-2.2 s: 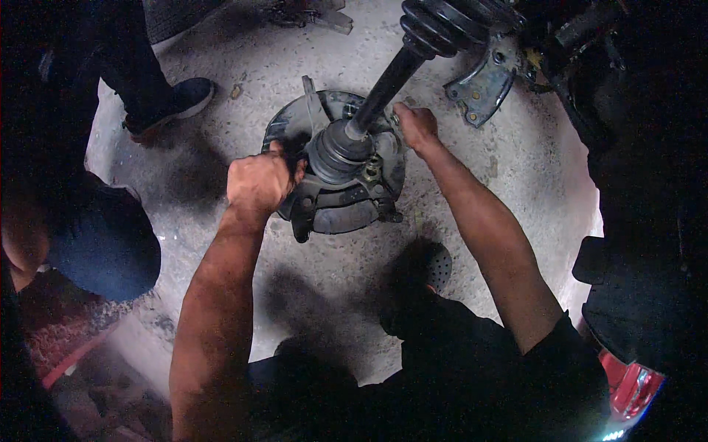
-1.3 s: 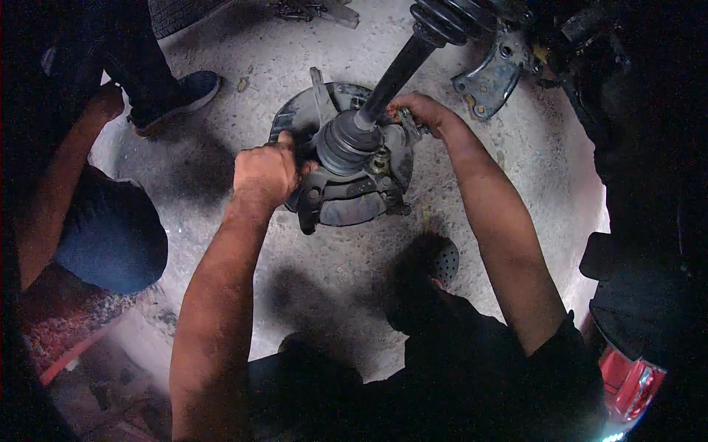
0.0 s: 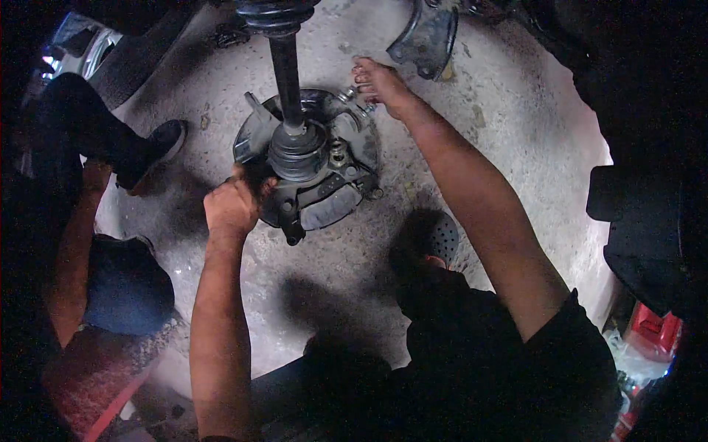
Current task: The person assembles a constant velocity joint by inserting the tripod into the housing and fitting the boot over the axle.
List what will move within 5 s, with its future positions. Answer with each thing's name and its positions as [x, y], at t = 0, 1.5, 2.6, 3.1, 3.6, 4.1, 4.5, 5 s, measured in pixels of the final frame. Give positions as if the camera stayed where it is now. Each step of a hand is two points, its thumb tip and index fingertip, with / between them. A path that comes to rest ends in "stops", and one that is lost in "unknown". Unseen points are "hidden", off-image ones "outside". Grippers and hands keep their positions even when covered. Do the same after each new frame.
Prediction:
left hand: [272, 182]/[237, 174] [323, 338]/[312, 314] [328, 325]/[317, 302] [325, 328]/[316, 305] [325, 328]/[317, 305] [326, 330]/[315, 308] [323, 328]/[316, 309] [333, 340]/[323, 318]
right hand: [351, 66]/[349, 78] [352, 133]/[362, 124] [363, 92]/[369, 112] [372, 109]/[368, 121] [387, 110]/[383, 113] [377, 97]/[378, 102] [382, 109]/[377, 112] [390, 106]/[385, 108]

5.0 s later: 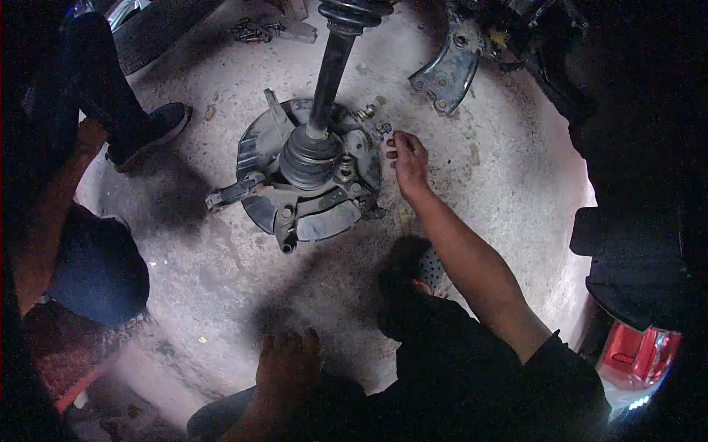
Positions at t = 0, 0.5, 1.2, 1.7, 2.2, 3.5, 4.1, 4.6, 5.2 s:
left hand: [316, 356]/[306, 334] [313, 353]/[304, 327] [319, 337]/[310, 311] [319, 338]/[309, 311] [319, 344]/[310, 317] [319, 342]/[312, 314] [321, 341]/[313, 313] [317, 359]/[313, 329] [362, 312]/[358, 282]
right hand: [397, 131]/[391, 132] [381, 120]/[382, 128] [376, 125]/[375, 131] [382, 125]/[381, 132] [383, 127]/[385, 136] [362, 102]/[364, 114] [356, 111]/[365, 119] [388, 96]/[387, 115] [321, 245]/[325, 229]

